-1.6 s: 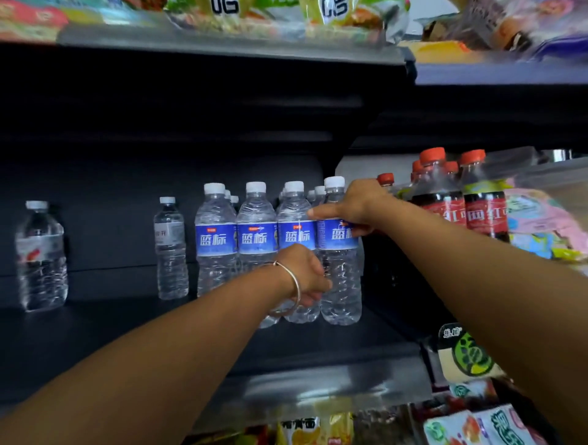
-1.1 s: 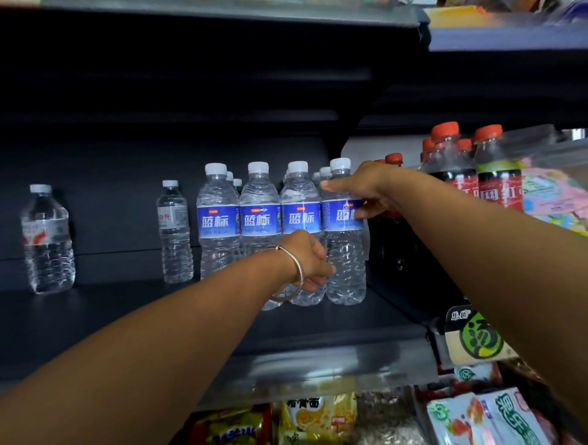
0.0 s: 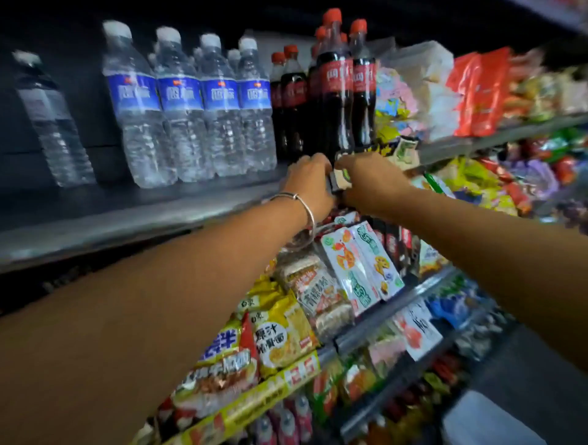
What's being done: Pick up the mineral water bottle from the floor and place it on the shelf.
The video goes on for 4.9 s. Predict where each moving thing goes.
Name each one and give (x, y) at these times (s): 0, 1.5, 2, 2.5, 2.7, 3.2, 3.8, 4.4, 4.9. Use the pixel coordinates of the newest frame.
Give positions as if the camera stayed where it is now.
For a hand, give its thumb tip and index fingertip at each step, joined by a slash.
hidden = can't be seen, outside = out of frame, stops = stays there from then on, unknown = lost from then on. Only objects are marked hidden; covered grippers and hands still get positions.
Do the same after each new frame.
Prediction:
blue-label water bottle: hidden outside outside (392, 441) (393, 371) (311, 109) (157, 77) (137, 110) (133, 106)
left hand: (333, 194)/(327, 169) outside outside outside/(363, 436) (380, 420)/(369, 383) (278, 173)/(278, 148) (166, 140)/(157, 122) (161, 156)/(136, 152) (153, 144)/(104, 119)
right hand: (344, 186)/(337, 169) outside outside (385, 433)/(395, 428) (385, 345)/(390, 341) (295, 22)/(288, 48) (124, 3)/(130, 12) (117, 52)/(119, 47) (155, 58)/(165, 63)

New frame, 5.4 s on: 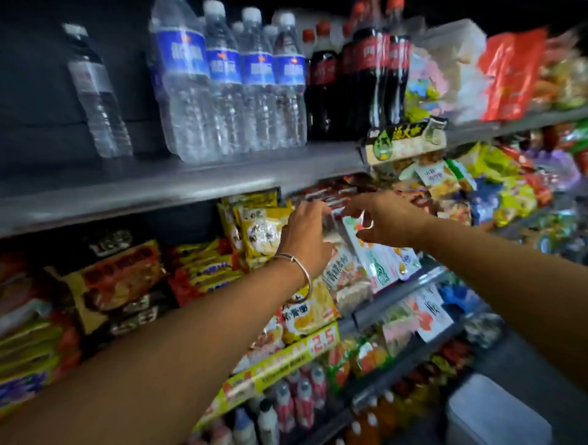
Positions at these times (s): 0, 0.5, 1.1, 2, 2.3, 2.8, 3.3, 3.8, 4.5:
blue-label water bottle: outside outside outside outside outside (408, 349) (391, 129) (268, 29) (234, 78)
left hand: (329, 243)/(330, 214) (387, 403)/(391, 382) outside outside outside/(379, 443) (388, 366)/(380, 336) (352, 187)/(343, 165) (261, 88)/(244, 87) (230, 105)/(221, 99)
right hand: (358, 229)/(347, 215) (412, 403)/(401, 388) outside outside outside/(388, 442) (406, 342)/(408, 326) (386, 82)/(416, 76) outside (225, 29)/(227, 25)

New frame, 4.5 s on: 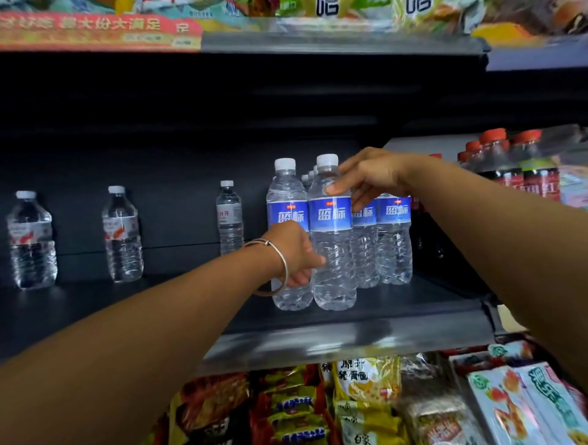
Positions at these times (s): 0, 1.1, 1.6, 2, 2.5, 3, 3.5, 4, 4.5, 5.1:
blue-label water bottle: outside outside outside outside outside outside outside outside outside (415, 226)
left hand: (324, 260)/(315, 259) (462, 424)/(442, 372) outside outside outside outside outside outside outside (406, 280)/(382, 269)
right hand: (326, 196)/(330, 186) (465, 377)/(452, 309) outside outside outside outside outside outside (533, 387)/(530, 384) (399, 143)/(410, 159)

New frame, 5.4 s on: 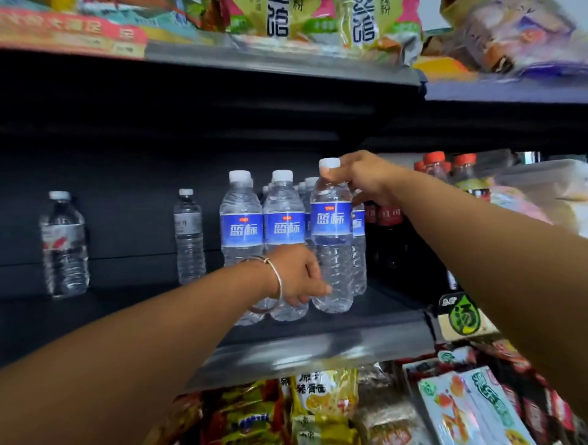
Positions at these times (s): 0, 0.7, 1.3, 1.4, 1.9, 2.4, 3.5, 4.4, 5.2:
blue-label water bottle: outside outside outside outside outside outside outside outside (382, 233)
left hand: (333, 289)/(321, 289) (334, 294)/(321, 294) outside outside outside outside outside outside (365, 275)/(360, 263)
right hand: (318, 172)/(319, 182) (311, 180)/(325, 193) (422, 422)/(425, 412) outside outside outside outside (417, 436)/(432, 443) (364, 163)/(368, 181)

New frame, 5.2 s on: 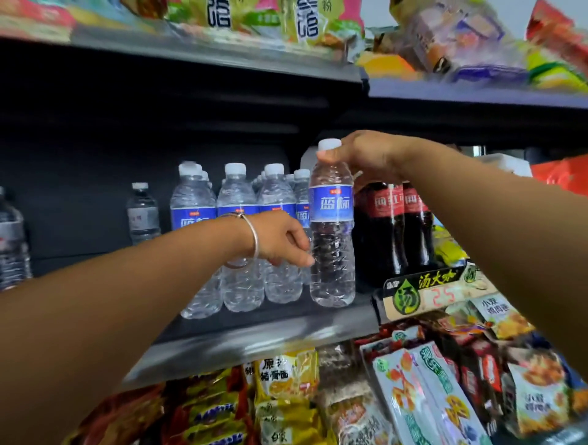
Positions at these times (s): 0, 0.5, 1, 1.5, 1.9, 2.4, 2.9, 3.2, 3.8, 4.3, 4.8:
blue-label water bottle: (332, 223) (318, 231) (314, 228) stops
left hand: (313, 263)/(309, 253) (308, 276)/(306, 269) (313, 281)/(311, 269) (329, 306)/(323, 282) outside/(351, 433) outside outside outside outside outside outside
right hand: (311, 156)/(317, 174) (300, 179)/(307, 185) (299, 174)/(310, 183) (344, 254)/(339, 226) outside/(379, 414) outside outside outside outside outside outside

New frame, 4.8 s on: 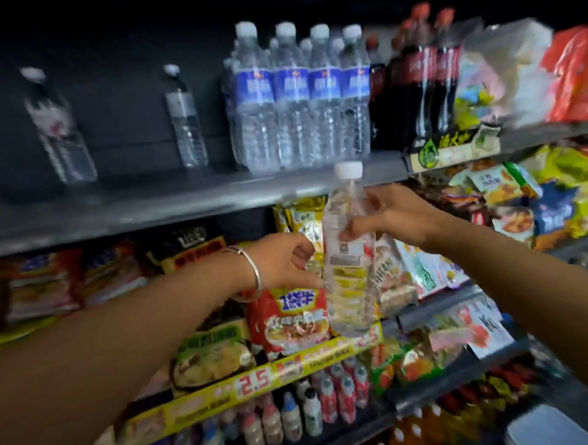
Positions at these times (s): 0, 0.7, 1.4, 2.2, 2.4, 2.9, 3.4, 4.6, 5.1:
red-and-white-label water bottle: (348, 250) (105, 105) outside outside outside outside outside outside outside
left hand: (321, 285)/(315, 257) (57, 143)/(64, 132) (19, 162)/(12, 146) outside (7, 159)/outside outside outside outside outside
right hand: (342, 239)/(354, 229) (46, 54)/(76, 69) outside outside outside outside outside outside outside

